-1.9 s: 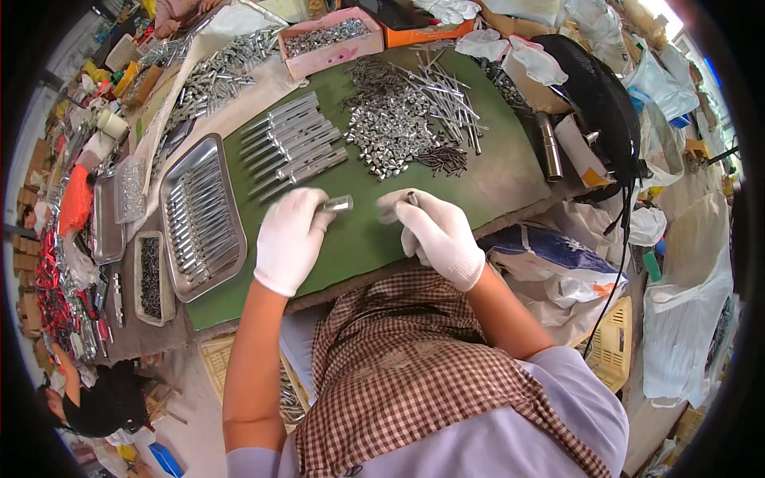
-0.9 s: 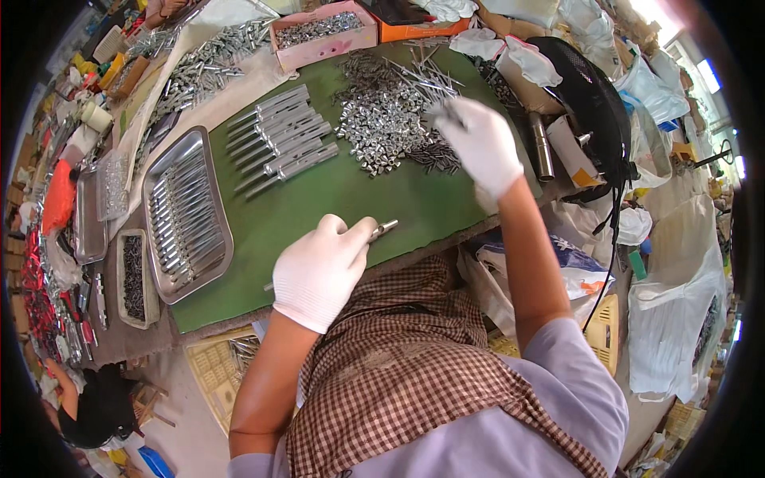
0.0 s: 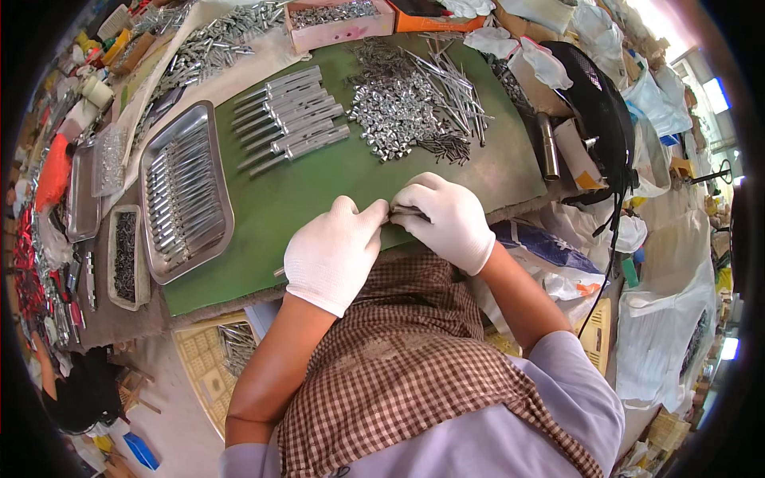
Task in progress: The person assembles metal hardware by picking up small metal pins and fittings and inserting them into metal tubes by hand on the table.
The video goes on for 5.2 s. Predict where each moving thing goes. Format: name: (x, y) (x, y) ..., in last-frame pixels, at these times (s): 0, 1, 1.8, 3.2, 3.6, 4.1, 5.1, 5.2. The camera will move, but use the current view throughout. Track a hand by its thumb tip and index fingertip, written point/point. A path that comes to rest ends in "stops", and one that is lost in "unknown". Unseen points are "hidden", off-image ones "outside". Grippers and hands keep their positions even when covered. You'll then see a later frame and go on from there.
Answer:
small metal punch tool: (410, 212) (419, 204) (407, 204) (414, 203) (444, 160) (417, 181) (423, 201) (425, 200)
left hand: (370, 229)/(377, 216) (370, 228)/(376, 214) (368, 233)/(376, 215) (379, 227)/(373, 208) (381, 227)/(377, 207) (379, 228)/(375, 212) (323, 155)/(316, 139) (326, 157)/(318, 144)
right hand: (400, 215)/(399, 201) (407, 205)/(405, 195) (395, 216)/(404, 198) (403, 210)/(400, 200) (442, 136)/(418, 169) (422, 145)/(413, 200) (412, 181)/(387, 182) (413, 183)/(388, 179)

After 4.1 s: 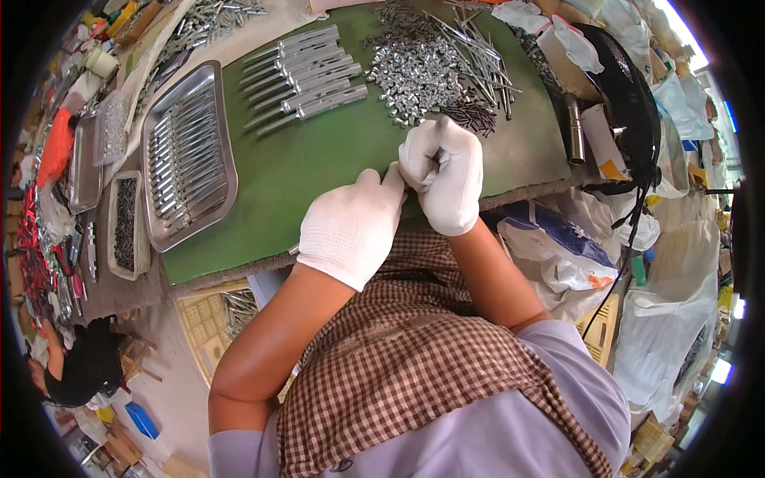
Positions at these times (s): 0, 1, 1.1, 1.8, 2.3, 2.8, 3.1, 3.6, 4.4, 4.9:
silver metal tube with rod: (314, 109) (309, 109) (310, 115) (345, 201) (348, 209) (346, 210) (354, 213) stops
small metal punch tool: (439, 151) (443, 173) (446, 172) (434, 166) (427, 74) (426, 102) (424, 183) (430, 121) (419, 182) (448, 144)
left hand: (394, 199)/(391, 182) (337, 119)/(330, 102) (340, 122)/(332, 107) (367, 200)/(383, 172) (372, 200)/(380, 189) (374, 199)/(382, 187) (380, 202)/(390, 187) (381, 200)/(392, 186) (380, 204)/(391, 181) (381, 204)/(397, 178)
right hand: (447, 112)/(433, 171) (433, 151)/(405, 150) (433, 152)/(407, 147) (416, 167)/(416, 186) (417, 75)/(413, 69) (414, 104)/(406, 96) (414, 186)/(418, 176) (418, 126)/(436, 121) (420, 186)/(422, 173) (436, 143)/(423, 143)

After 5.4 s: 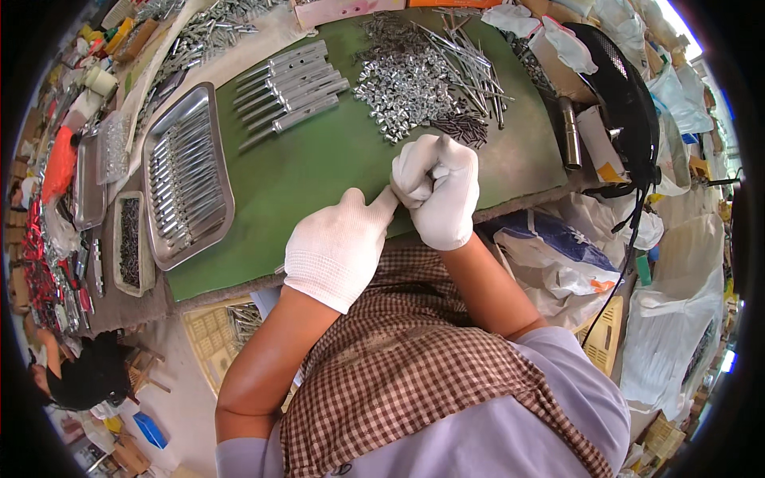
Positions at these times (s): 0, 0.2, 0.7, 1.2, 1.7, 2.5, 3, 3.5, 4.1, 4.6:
silver metal tube with rod: (290, 119) (290, 119) (290, 119) (292, 136) (333, 216) (342, 228) (343, 225) (344, 224) (349, 233) (348, 235)
small metal punch tool: (435, 170) (452, 164) (432, 160) (436, 178) (427, 178) (451, 27) (444, 49) (436, 75) (446, 140) (430, 122)
left hand: (375, 221)/(381, 202) (388, 210)/(379, 201) (252, 309)/(240, 282) (311, 135)/(302, 125) (369, 217)/(370, 185) (367, 220)/(378, 206) (369, 217)/(377, 204) (373, 213)/(379, 200) (377, 220)/(380, 208) (376, 222)/(381, 210)
right hand: (452, 130)/(419, 187) (468, 131)/(436, 187) (422, 138)/(406, 148) (419, 156)/(387, 159) (409, 174)/(393, 185) (437, 29)/(440, 29) (424, 13)/(427, 11) (419, 83)/(418, 72) (425, 146)/(429, 139) (422, 129)/(432, 125)

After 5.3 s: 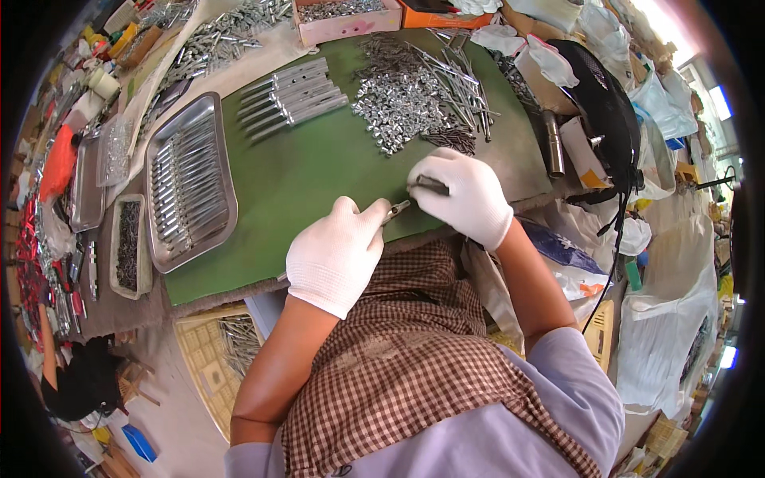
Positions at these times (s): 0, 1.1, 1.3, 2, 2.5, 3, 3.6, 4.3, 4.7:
silver metal tube with rod: (347, 240) (342, 240) (342, 242) (230, 359) hidden hidden hidden hidden hidden
silver metal tube with rod: (301, 115) (301, 115) (301, 115) (301, 115) (297, 116) (337, 200) (331, 228) (336, 233) (337, 230)
small metal punch tool: (433, 185) (436, 158) (426, 184) (420, 181) (409, 186) (413, 173) (418, 191) (370, 107) (390, 87)
left hand: (371, 228)/(377, 216) (374, 229)/(386, 207) (374, 231)/(380, 217) (235, 352)/(221, 336) (320, 116)/(306, 108) (358, 210)/(353, 187) (358, 224)/(372, 201) stops
right hand: (419, 188)/(417, 179) (452, 133)/(416, 172) (439, 148)/(413, 201) (407, 167)/(385, 167) (398, 166)/(372, 171) (400, 173)/(384, 170) (397, 204)/(395, 196) (378, 112)/(379, 106) (393, 89)/(386, 84)

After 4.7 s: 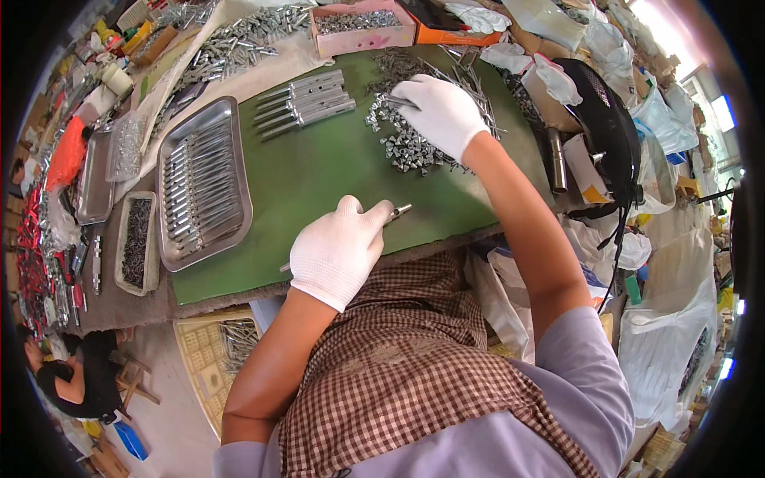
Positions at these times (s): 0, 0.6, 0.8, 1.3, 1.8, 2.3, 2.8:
small metal punch tool: (403, 103) (386, 108) (421, 152) (389, 174) (417, 209) (419, 173) (422, 212)
right hand: (406, 105)/(400, 100) (397, 114)/(394, 104) (412, 153)/(404, 144) (396, 177)/(389, 169) (408, 217)/(412, 204) (422, 182)/(426, 171) (418, 217)/(418, 205)

